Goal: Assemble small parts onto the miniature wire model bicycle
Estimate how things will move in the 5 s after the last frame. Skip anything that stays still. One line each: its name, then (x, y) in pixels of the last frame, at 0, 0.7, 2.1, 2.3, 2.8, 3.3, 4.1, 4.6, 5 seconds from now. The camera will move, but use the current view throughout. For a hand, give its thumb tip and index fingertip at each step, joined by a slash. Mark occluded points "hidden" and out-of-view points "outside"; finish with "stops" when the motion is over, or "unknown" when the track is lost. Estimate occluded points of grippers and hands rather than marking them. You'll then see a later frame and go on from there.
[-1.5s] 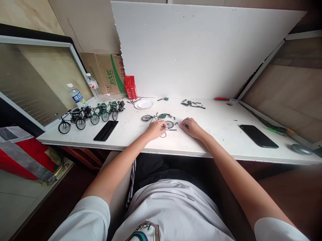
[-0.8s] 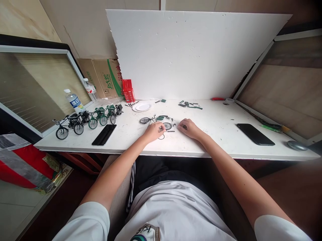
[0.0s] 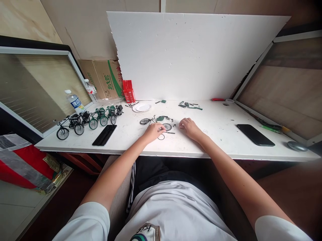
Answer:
small dark bicycle part: (162, 130) (162, 127) (171, 128) (172, 128) (172, 128) (172, 128) (169, 129) stops
left hand: (165, 131)/(165, 131) (166, 128)/(164, 129) (173, 128)/(173, 128) (174, 129)/(173, 129) (176, 130)/(174, 128) (176, 130)/(173, 129) (174, 131)/(173, 129) stops
right hand: (182, 126)/(179, 128) (185, 121)/(185, 123) (173, 123)/(172, 126) (173, 123)/(173, 126) (173, 123)/(173, 126) (173, 124)/(173, 126) (173, 124)/(172, 126) (174, 127)/(172, 128) (174, 128)/(173, 128)

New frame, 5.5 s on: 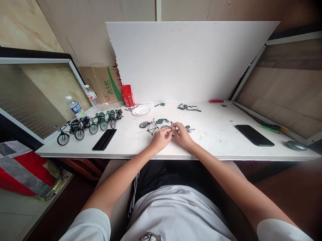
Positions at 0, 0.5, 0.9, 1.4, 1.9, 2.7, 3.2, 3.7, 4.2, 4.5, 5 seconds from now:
thin mini screwdriver: (173, 137) (173, 137) (173, 137) (173, 137) (170, 133) (174, 127) stops
small dark bicycle part: (169, 133) (167, 130) (168, 130) (165, 128) (162, 126) (164, 127) (165, 127) (166, 129) stops
left hand: (171, 133)/(173, 131) (165, 131)/(172, 128) (173, 131)/(172, 131) (169, 128)/(168, 129) (165, 126)/(165, 125) (167, 128)/(167, 127) (168, 128)/(167, 128) (168, 129)/(168, 128) stops
right hand: (173, 127)/(171, 129) (176, 126)/(173, 128) (174, 127)/(171, 129) (173, 128)/(170, 128) (169, 133)/(169, 135) (174, 124)/(172, 126) (174, 124)/(172, 126) (173, 124)/(173, 128) (173, 124)/(177, 135) (170, 128)/(172, 129) (171, 127)/(174, 130)

